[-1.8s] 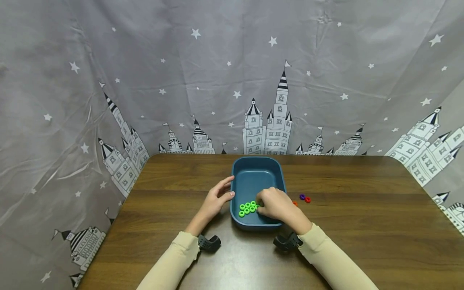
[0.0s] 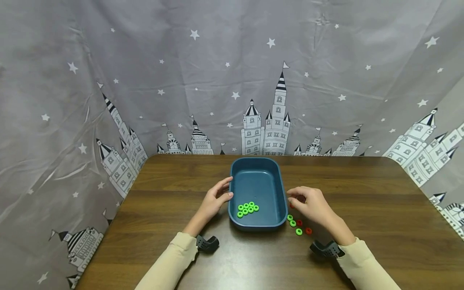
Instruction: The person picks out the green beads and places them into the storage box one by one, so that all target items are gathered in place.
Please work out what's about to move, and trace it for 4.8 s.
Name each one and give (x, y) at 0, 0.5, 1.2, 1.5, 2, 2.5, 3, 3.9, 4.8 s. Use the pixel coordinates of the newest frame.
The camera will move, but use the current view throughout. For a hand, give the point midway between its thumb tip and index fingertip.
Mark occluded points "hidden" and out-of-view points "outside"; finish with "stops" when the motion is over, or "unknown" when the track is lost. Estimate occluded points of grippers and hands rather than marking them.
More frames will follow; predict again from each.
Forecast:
green ring bead: (290, 217) (290, 217) (290, 218) (290, 216) (290, 215) (290, 214) (291, 214) (294, 194) (256, 191)
right hand: (279, 197) (281, 210) (279, 215) (279, 215) (280, 214) (280, 215) (280, 215) (284, 194) (246, 192)

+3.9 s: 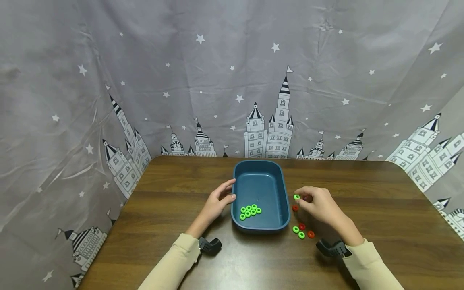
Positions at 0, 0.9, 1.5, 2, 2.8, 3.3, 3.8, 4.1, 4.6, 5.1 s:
green ring bead: (297, 197) (259, 193) (257, 201) (258, 203) stops
right hand: (286, 197) (249, 194) (247, 201) (250, 203) (251, 202) (251, 202) (248, 198) (253, 189) (286, 195) (286, 221)

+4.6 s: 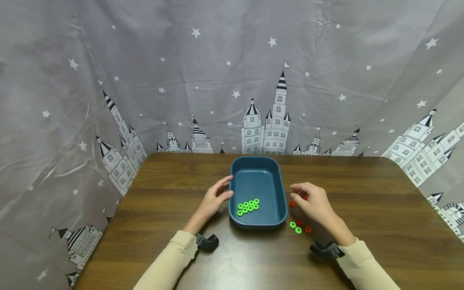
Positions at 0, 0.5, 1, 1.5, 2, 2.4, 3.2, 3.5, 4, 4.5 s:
green ring bead: (293, 225) (293, 225) (293, 226) (293, 225) (292, 224) (293, 220) (297, 207) (293, 195) (268, 186) (251, 188)
right hand: (282, 191) (283, 217) (282, 226) (282, 226) (282, 225) (283, 221) (287, 207) (282, 196) (259, 186) (241, 188)

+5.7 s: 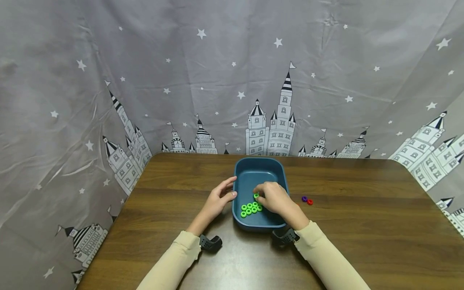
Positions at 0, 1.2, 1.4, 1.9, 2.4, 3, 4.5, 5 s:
right hand: (246, 196) (248, 199) (248, 199) (247, 197) (250, 189) (280, 193) (291, 226) (298, 232)

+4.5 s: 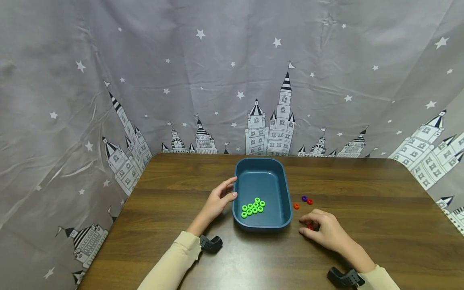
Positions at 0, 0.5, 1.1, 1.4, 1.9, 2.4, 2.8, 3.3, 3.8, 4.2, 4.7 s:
green ring bead: hidden (312, 234) (315, 232) (318, 229) (319, 224) (316, 220) (316, 220) (315, 208) (295, 192) (273, 188) (262, 191)
right hand: (291, 225) (298, 232) (297, 227) (302, 225) (308, 225) (305, 220) (305, 219) (303, 209) (285, 194) (263, 188) (252, 191)

